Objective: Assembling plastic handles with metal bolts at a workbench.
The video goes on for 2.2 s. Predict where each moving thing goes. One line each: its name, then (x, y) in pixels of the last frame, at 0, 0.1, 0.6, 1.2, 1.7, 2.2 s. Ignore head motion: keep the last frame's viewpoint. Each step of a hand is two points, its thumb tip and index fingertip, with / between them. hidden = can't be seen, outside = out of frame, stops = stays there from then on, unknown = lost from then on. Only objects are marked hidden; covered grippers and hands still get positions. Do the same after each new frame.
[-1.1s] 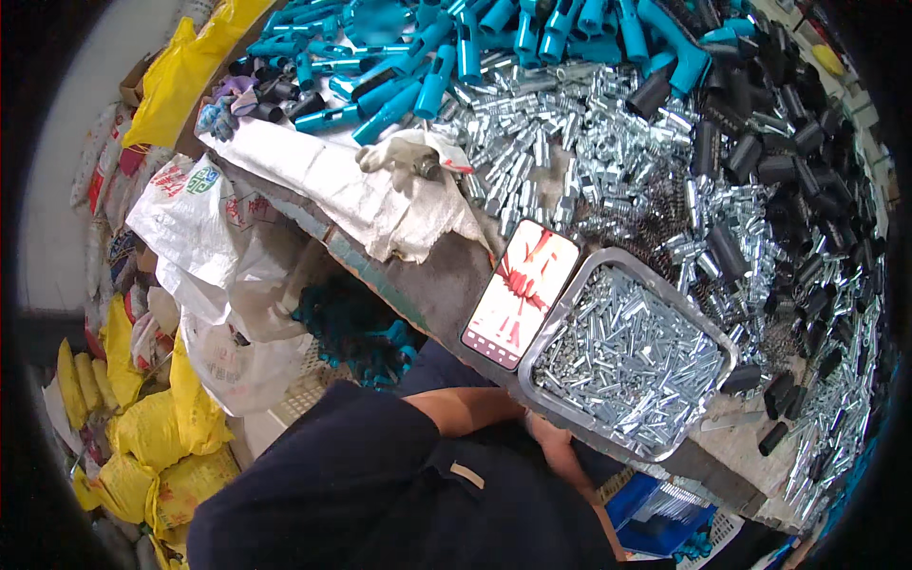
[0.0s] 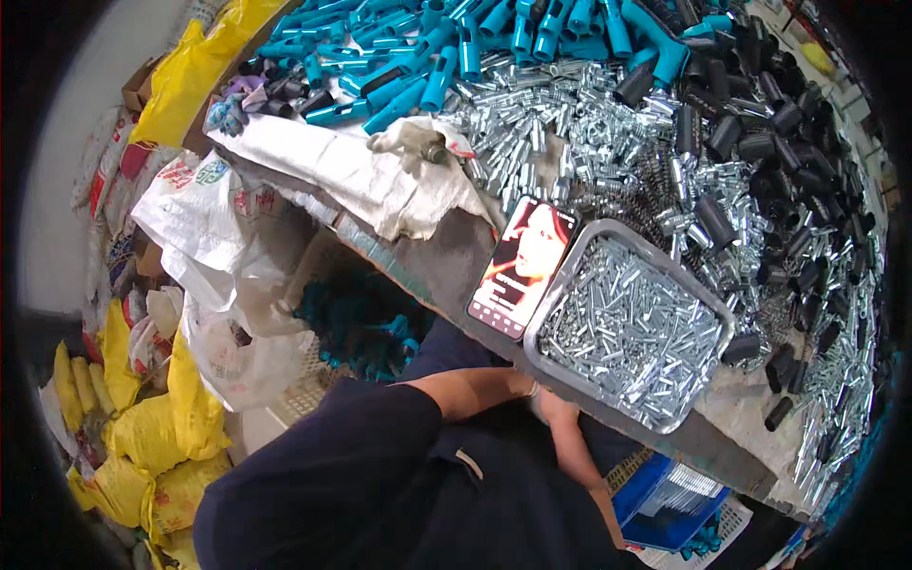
left hand: (569, 426)/(574, 407) (552, 429)/(558, 411) (504, 447)/(503, 428) (369, 300)/(363, 290) (457, 258)/(468, 273) (455, 254)/(455, 259)
right hand: (535, 373)/(549, 358) (545, 377)/(554, 364) (597, 349)/(585, 337) (551, 388)/(541, 385) (712, 280)/(727, 246) (600, 99)/(591, 64)

